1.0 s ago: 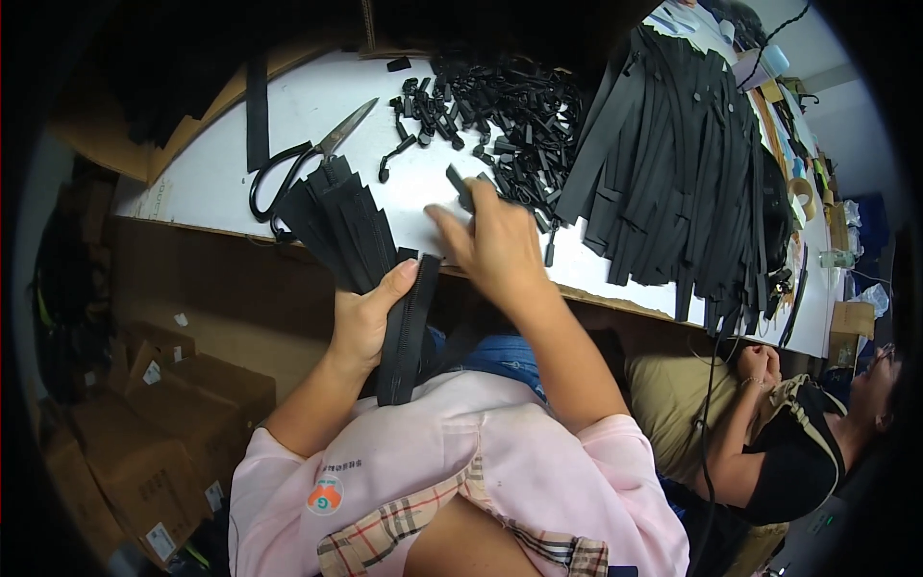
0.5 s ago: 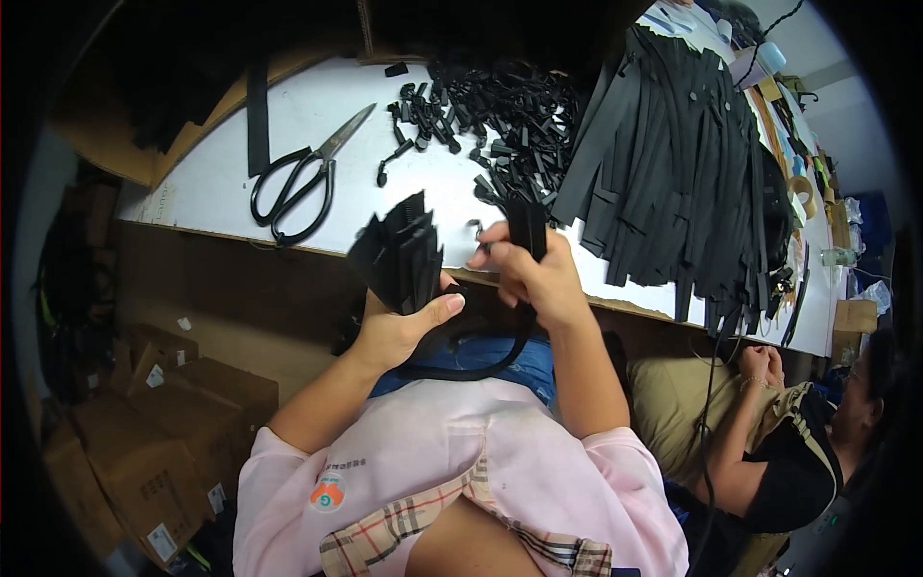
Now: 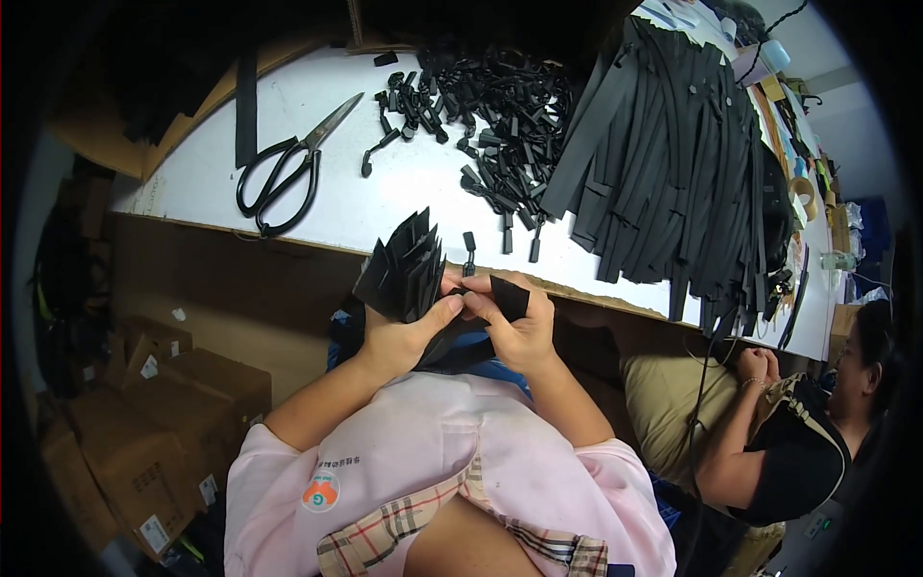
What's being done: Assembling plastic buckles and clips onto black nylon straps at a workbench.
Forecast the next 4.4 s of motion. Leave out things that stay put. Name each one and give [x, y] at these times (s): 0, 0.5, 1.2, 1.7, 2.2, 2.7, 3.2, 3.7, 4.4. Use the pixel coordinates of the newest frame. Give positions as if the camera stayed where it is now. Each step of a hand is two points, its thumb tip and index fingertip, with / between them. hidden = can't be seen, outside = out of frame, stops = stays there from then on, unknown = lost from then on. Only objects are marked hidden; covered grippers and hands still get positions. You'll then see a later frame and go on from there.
bundle of black straps: [402, 274] [396, 254] [413, 300] [493, 269] [423, 263] [444, 243] [392, 239] [379, 219] [443, 260]
single black zipper strap: [500, 303] [498, 309] [505, 320] [483, 369] [510, 305] [460, 304] [455, 327] [416, 314] [481, 313]
black plastic slider clip: [469, 255] [458, 311] hidden hidden hidden hidden hidden hidden hidden
left hand: [458, 303]/[457, 286] [443, 315]/[450, 292] [468, 330]/[468, 307] [471, 287]/[464, 284] [468, 289]/[463, 286] [466, 321]/[469, 312] [441, 287]/[439, 283] [430, 262]/[426, 252] [474, 286]/[470, 273]
right hand: [474, 298]/[472, 275] [472, 317]/[471, 325] [478, 316]/[473, 333] [492, 295]/[484, 313] [477, 336]/[467, 328] [481, 302]/[487, 246] [451, 329]/[455, 313] [467, 193]/[485, 184] [505, 295]/[487, 265]

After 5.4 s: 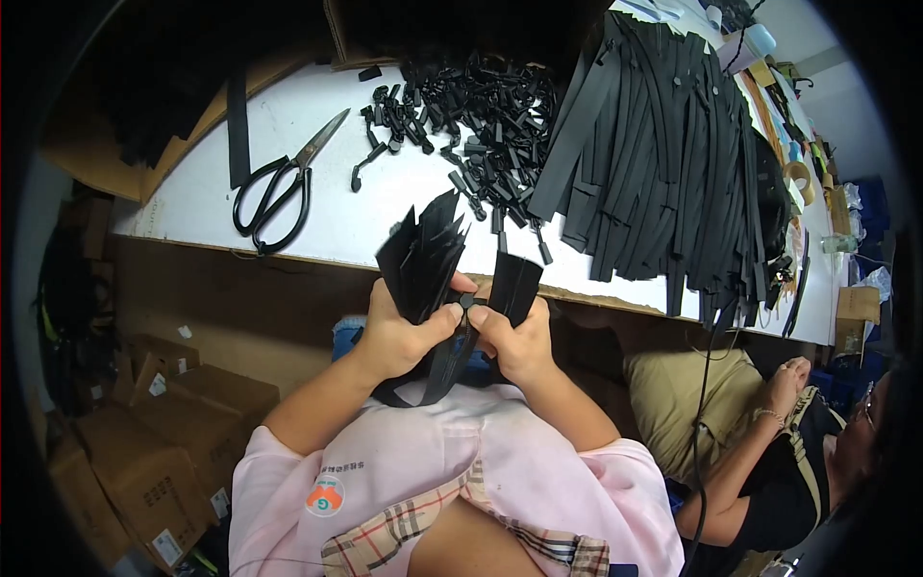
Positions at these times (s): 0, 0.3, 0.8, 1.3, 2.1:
bundle of black straps: [421, 263] [414, 252] [485, 271] [419, 243] [393, 249]
single black zipper strap: [509, 296] [514, 305] [470, 372] [487, 342] [474, 317]
left hand: [456, 313]/[461, 279] [460, 306]/[461, 295] [466, 288]/[457, 286] [461, 288]/[461, 287] [442, 291]/[442, 295]
right hand: [474, 311]/[472, 316] [483, 314]/[477, 331] [482, 297]/[479, 313] [468, 371]/[461, 352] [449, 329]/[454, 319]

